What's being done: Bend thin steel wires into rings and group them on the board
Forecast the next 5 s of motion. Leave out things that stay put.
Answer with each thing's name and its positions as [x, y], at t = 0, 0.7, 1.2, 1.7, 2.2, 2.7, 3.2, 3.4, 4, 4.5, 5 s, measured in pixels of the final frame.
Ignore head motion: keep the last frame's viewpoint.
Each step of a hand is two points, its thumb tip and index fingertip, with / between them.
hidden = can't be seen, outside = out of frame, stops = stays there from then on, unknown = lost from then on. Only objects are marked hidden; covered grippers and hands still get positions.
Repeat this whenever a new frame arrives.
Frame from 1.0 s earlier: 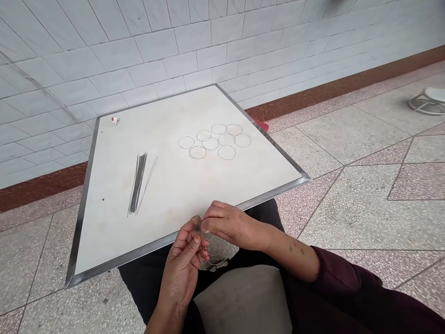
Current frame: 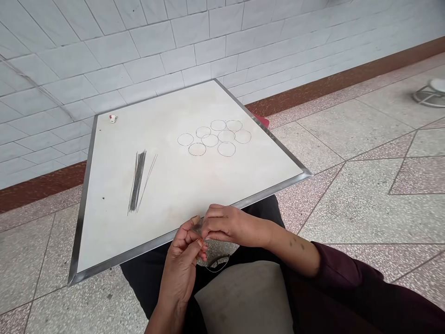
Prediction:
thin steel wire ring: [216, 252] [228, 256] [230, 256] [225, 256] [212, 247] [209, 244] [209, 243] [210, 243] [211, 243] [209, 241] [206, 232]
left hand: [203, 236]/[199, 219] [213, 247]/[211, 227] [215, 250]/[213, 226] [216, 253]/[213, 228] [199, 241]/[189, 219] [195, 237]/[183, 217] [193, 238]/[180, 219] [194, 238]/[181, 220] [194, 235]/[182, 221] [192, 235]/[180, 224] [189, 229]/[175, 220]
right hand: [205, 240]/[203, 239] [209, 252]/[210, 250] [211, 250]/[211, 250] [213, 254]/[211, 253] [216, 283]/[193, 221] [215, 280]/[195, 214] [212, 282]/[198, 212] [211, 276]/[202, 209] [211, 276]/[199, 214] [210, 275]/[198, 211] [205, 266]/[195, 206]

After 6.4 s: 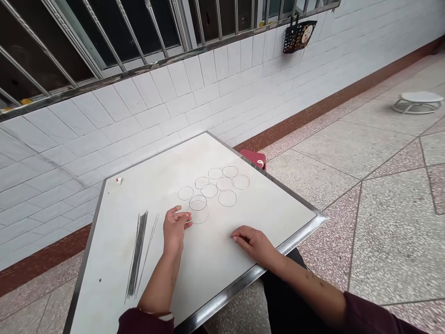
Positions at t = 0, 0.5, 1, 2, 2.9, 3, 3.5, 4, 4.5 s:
thin steel wire ring: [197, 212] [199, 201] [212, 194] [211, 193] [207, 202] [207, 201] [205, 203] [209, 207] [211, 208]
left hand: [188, 211]/[181, 207] [190, 195]/[187, 194] [191, 196]/[188, 194] [198, 201]/[193, 194] [196, 196]/[198, 194] [193, 196]/[198, 196] [196, 199]/[199, 198] [200, 203]/[202, 203] [201, 204]/[205, 206]
right hand: [236, 238]/[232, 240] [237, 239]/[233, 242] [237, 240]/[232, 243] [212, 185]/[210, 186] [210, 191]/[207, 191] [209, 191]/[205, 191] [208, 196]/[201, 198] [209, 196]/[202, 201] [209, 197]/[204, 203]

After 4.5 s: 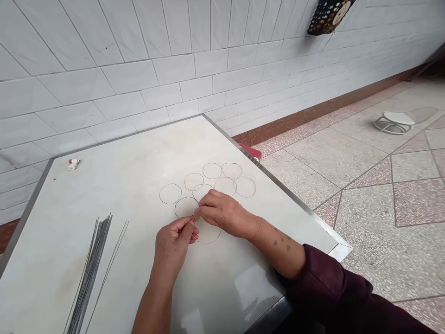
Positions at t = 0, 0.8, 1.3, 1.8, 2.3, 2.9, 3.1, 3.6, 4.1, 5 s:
left hand: [194, 221]/[199, 222] [192, 221]/[200, 227] [196, 222]/[199, 226] [198, 220]/[202, 229] [199, 219]/[201, 229] [197, 220]/[202, 228] [199, 223]/[202, 231] [199, 223]/[204, 230] [198, 223]/[202, 231] [197, 226]/[201, 235]
right hand: [207, 209]/[198, 218] [201, 219]/[200, 223] [201, 218]/[200, 222] [200, 221]/[201, 223] [200, 222]/[197, 223] [201, 218]/[202, 220] [202, 219]/[202, 222] [203, 220]/[201, 224] [200, 223]/[198, 223] [202, 219]/[200, 225]

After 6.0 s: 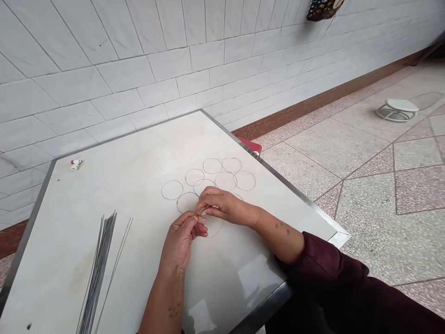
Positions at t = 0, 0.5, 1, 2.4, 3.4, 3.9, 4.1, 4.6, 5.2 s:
thin steel wire ring: [210, 220] [213, 220] [215, 220] [206, 216] [205, 215] [204, 212] [204, 213] [204, 213] [204, 218]
left hand: [199, 216]/[203, 223] [202, 213]/[208, 220] [204, 215]/[210, 219] [192, 213]/[189, 216] [193, 212]/[190, 215] [190, 211]/[191, 213] [190, 211]/[191, 211] [185, 210]/[191, 207] [188, 208]/[199, 198]
right hand: [202, 213]/[198, 214] [202, 210]/[201, 214] [202, 212]/[202, 216] [201, 243]/[188, 198] [202, 236]/[189, 197] [202, 234]/[190, 195] [203, 233]/[190, 195] [202, 234]/[190, 195] [202, 246]/[187, 200]

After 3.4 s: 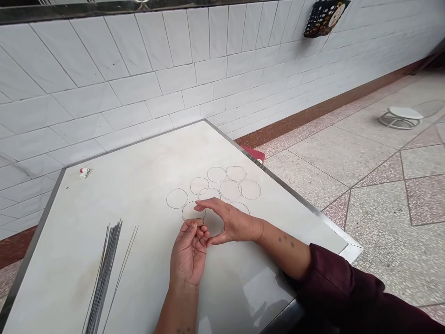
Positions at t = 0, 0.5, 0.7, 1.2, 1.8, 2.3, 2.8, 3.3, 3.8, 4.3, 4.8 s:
thin steel wire ring: [211, 224] [210, 221] [210, 222] [210, 222] [210, 227] [215, 233] [217, 231] [218, 230] [219, 226] [216, 224] [216, 223]
left hand: [199, 221]/[195, 223] [197, 220]/[197, 222] [196, 220]/[197, 220] [191, 218]/[196, 216] [194, 216]/[205, 206] [189, 215]/[218, 217] [191, 215]/[218, 218] [184, 218]/[189, 216] [187, 218]/[192, 217] [200, 221]/[202, 219] [211, 230]/[206, 220]
right hand: [208, 246]/[195, 205] [208, 243]/[196, 204] [209, 243]/[196, 204] [208, 244]/[196, 204] [208, 256]/[193, 209] [207, 219]/[199, 219] [209, 219]/[208, 222] [213, 214]/[213, 219] [228, 243]/[218, 224] [226, 239]/[219, 225] [233, 229]/[224, 213]

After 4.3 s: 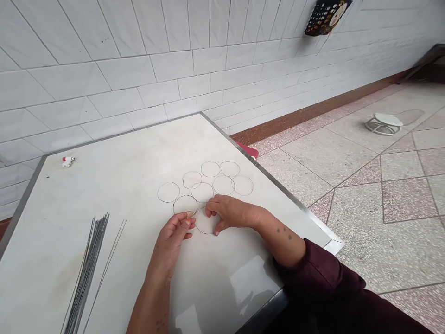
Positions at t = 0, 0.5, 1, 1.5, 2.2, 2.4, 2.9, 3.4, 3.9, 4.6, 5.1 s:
left hand: [191, 216]/[193, 213] [202, 225]/[197, 215] [204, 228]/[197, 211] [205, 231]/[196, 210] [199, 222]/[190, 208] [206, 229]/[195, 208] [202, 229]/[194, 208] [201, 229]/[196, 210] [201, 228]/[197, 208] [202, 230]/[204, 208] [203, 227]/[202, 207]
right hand: [216, 234]/[210, 220] [223, 224]/[216, 208] [221, 221]/[217, 211] [220, 219]/[215, 209] [215, 211]/[212, 202] [218, 229]/[206, 205] [217, 226]/[208, 207] [217, 227]/[208, 209] [216, 226]/[208, 209] [215, 228]/[211, 212] [209, 206]/[207, 208]

